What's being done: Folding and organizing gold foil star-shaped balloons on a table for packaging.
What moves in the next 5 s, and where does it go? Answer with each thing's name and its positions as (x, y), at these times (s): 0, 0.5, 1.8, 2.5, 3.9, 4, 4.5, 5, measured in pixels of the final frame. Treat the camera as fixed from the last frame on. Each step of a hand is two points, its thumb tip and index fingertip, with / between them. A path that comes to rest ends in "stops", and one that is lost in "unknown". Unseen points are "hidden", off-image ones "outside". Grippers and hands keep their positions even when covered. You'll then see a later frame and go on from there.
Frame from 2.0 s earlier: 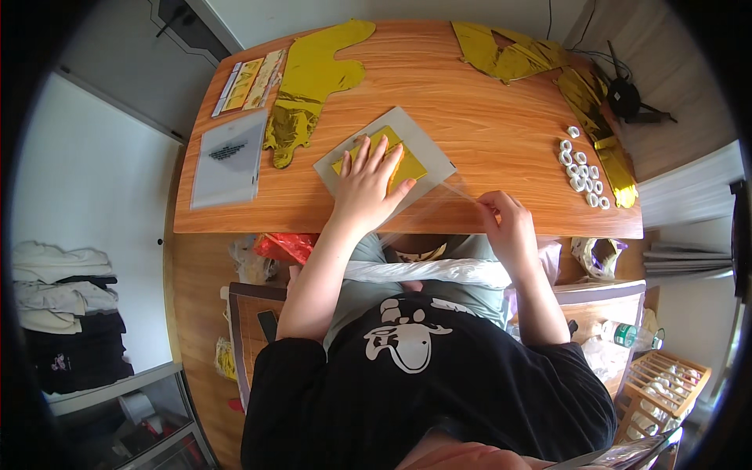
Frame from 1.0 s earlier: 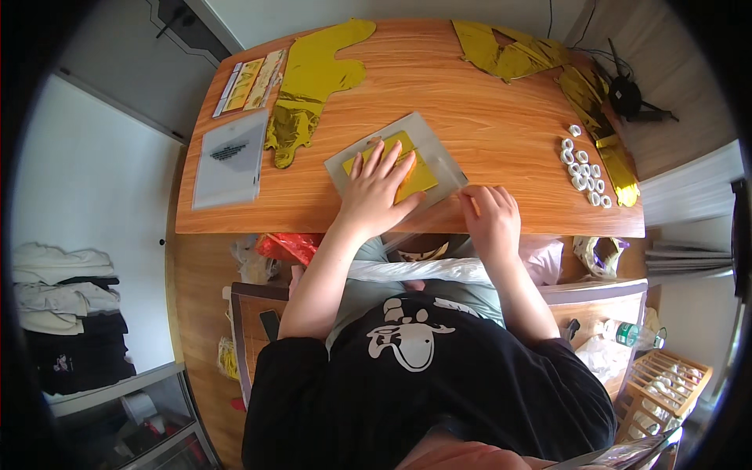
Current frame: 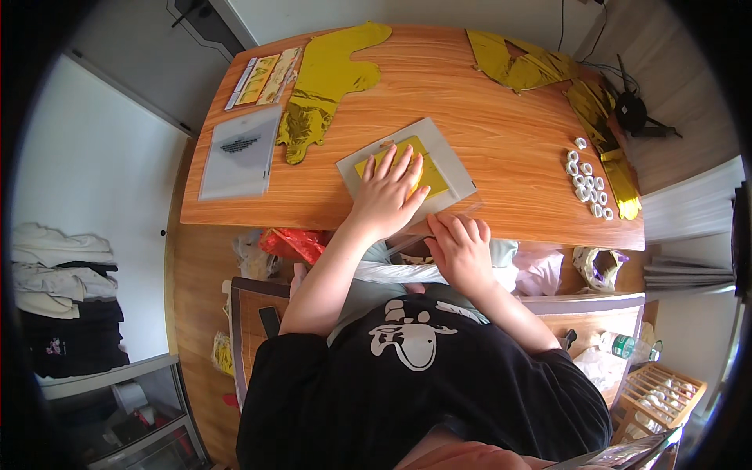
right hand: (432, 242)/(432, 216) (423, 240)/(425, 201) (447, 231)/(451, 210) (453, 226)/(449, 217) (459, 226)/(460, 205) (452, 228)/(451, 210) (447, 216)/(447, 211) (382, 260)/(379, 253)

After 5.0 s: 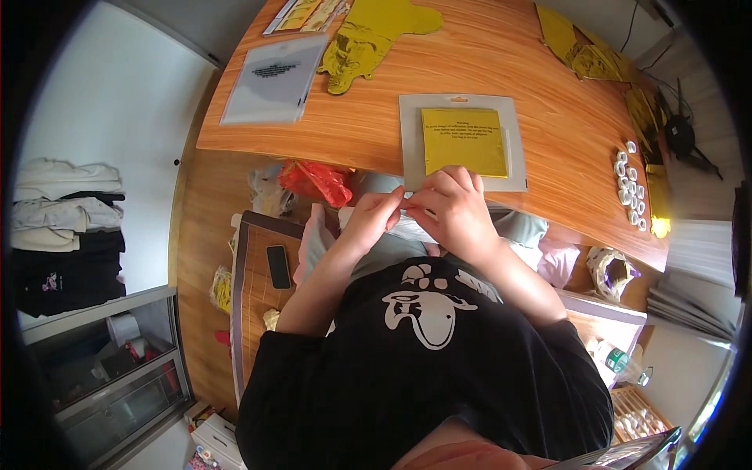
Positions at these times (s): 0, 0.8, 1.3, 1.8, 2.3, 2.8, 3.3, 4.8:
clear packet with folded gold balloons: (463, 142) (462, 143) (462, 143) (461, 143) (455, 152) (450, 152) (450, 159) (456, 169)
thin clear adhesive backing strip: hidden hidden (410, 201) (411, 209) (531, 225) hidden hidden hidden
left hand: (400, 187)/(404, 218) (406, 193)/(404, 218) (401, 190)/(398, 222) (408, 197)/(404, 220) (391, 197)/(395, 212) (352, 176)/(358, 171) (393, 201)/(402, 180) (389, 192)/(390, 167)
right hand: (417, 212)/(416, 205) (421, 217)/(424, 211) (414, 210)/(418, 199) (417, 216)/(421, 209) (608, 234)/(602, 221) (570, 239)/(579, 236) (501, 225)/(503, 210) (510, 224)/(514, 229)

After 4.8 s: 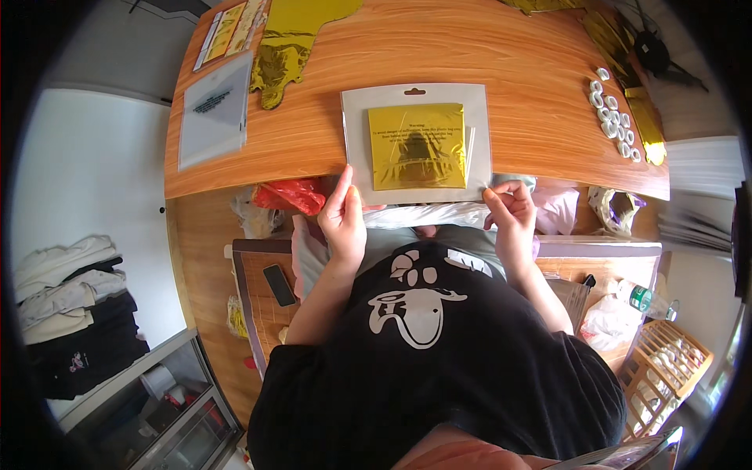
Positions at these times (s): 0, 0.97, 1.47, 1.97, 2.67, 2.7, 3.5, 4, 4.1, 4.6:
clear packet with folded gold balloons: (417, 146) (412, 170) (420, 172) (481, 242) (592, 326) (589, 325) hidden hidden hidden hidden
left hand: (353, 189)/(346, 164) (426, 204)/(442, 208) (351, 193)/(368, 173) (429, 244)/(440, 218) (451, 240)/(458, 238) (451, 239)/(457, 238) (465, 248)/(481, 229) (453, 209)/(457, 204) (443, 213)/(449, 207) (309, 205)/(309, 198)
right hand: (489, 189)/(494, 193) (455, 209)/(450, 211) (465, 219)/(452, 230) (529, 254)/(536, 240) (601, 336)/(603, 337) (599, 334)/(600, 335) (547, 268)/(549, 266) (453, 218)/(448, 213) stops

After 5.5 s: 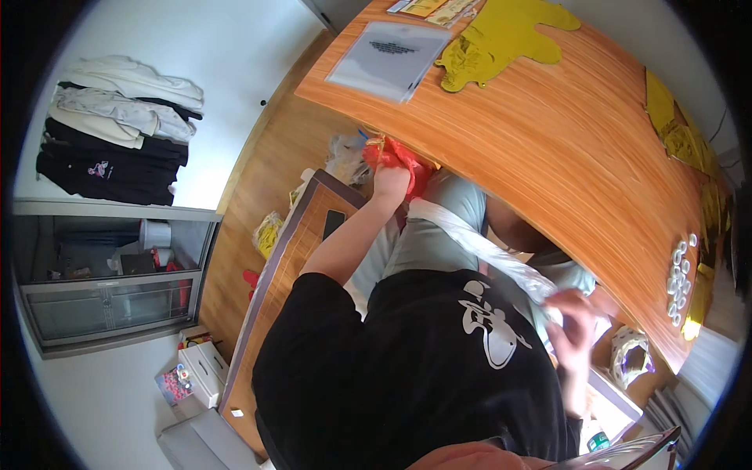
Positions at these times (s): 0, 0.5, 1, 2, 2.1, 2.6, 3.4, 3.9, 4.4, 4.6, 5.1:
left hand: (399, 180)/(397, 183) (375, 163)/(372, 163) (409, 183)/(404, 186) (383, 173)/(382, 176) (380, 176)/(382, 177) (395, 161)/(386, 162) (648, 124)/(643, 93) (648, 122)/(656, 102) (651, 122)/(653, 113) (651, 113)/(647, 110) (654, 122)/(660, 110)

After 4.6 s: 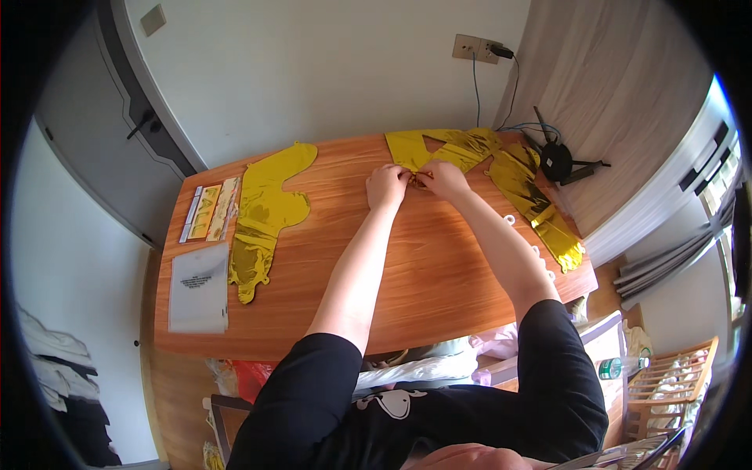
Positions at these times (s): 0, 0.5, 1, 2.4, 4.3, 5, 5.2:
gold foil letter A balloon: (439, 150) (440, 149) (438, 159) (458, 120) hidden (429, 457) (372, 326)
left hand: (407, 173)/(404, 172) (413, 177)/(411, 163) (419, 177)/(414, 168) (429, 182)/(414, 173) unknown
right hand: (417, 176)/(420, 170) (418, 174)/(426, 175) (437, 139)/(443, 144) (497, 48)/(499, 46) outside (450, 273)/(445, 263) (379, 205)/(383, 196)

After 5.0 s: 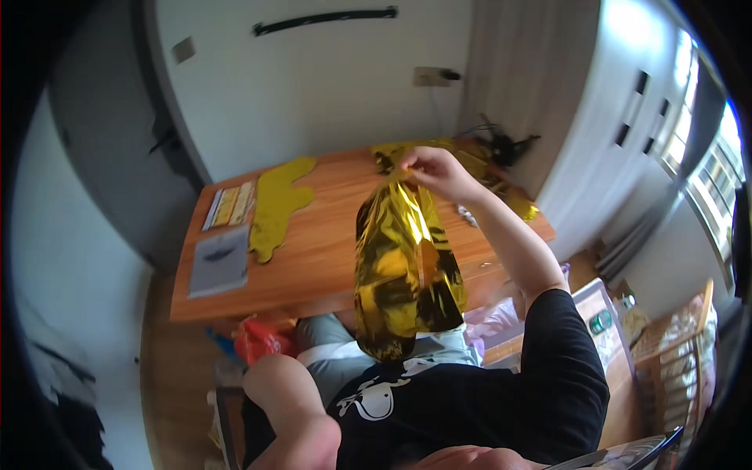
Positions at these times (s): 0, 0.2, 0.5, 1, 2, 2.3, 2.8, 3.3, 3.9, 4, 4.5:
gold foil letter A balloon: (405, 264) (362, 255) (333, 240) (365, 235) (337, 250) (337, 243) (352, 228) (354, 235) stops
left hand: outside outside outside/(307, 469) (308, 285)/(303, 285) (321, 285)/(312, 271) (326, 276)/(318, 265) (321, 266)/(322, 259) (312, 265)/(310, 258) (276, 269)/(271, 259) (272, 268)/(263, 258) (273, 268)/(250, 257)
right hand: (402, 182)/(399, 178) (360, 185)/(362, 180) (364, 205)/(371, 187) (407, 187)/(410, 172) (404, 176)/(402, 169) (421, 168)/(416, 160) (415, 167)/(415, 157) (411, 174)/(412, 174) (395, 182)/(400, 168) (390, 180)/(394, 166) (270, 255)/(264, 246)

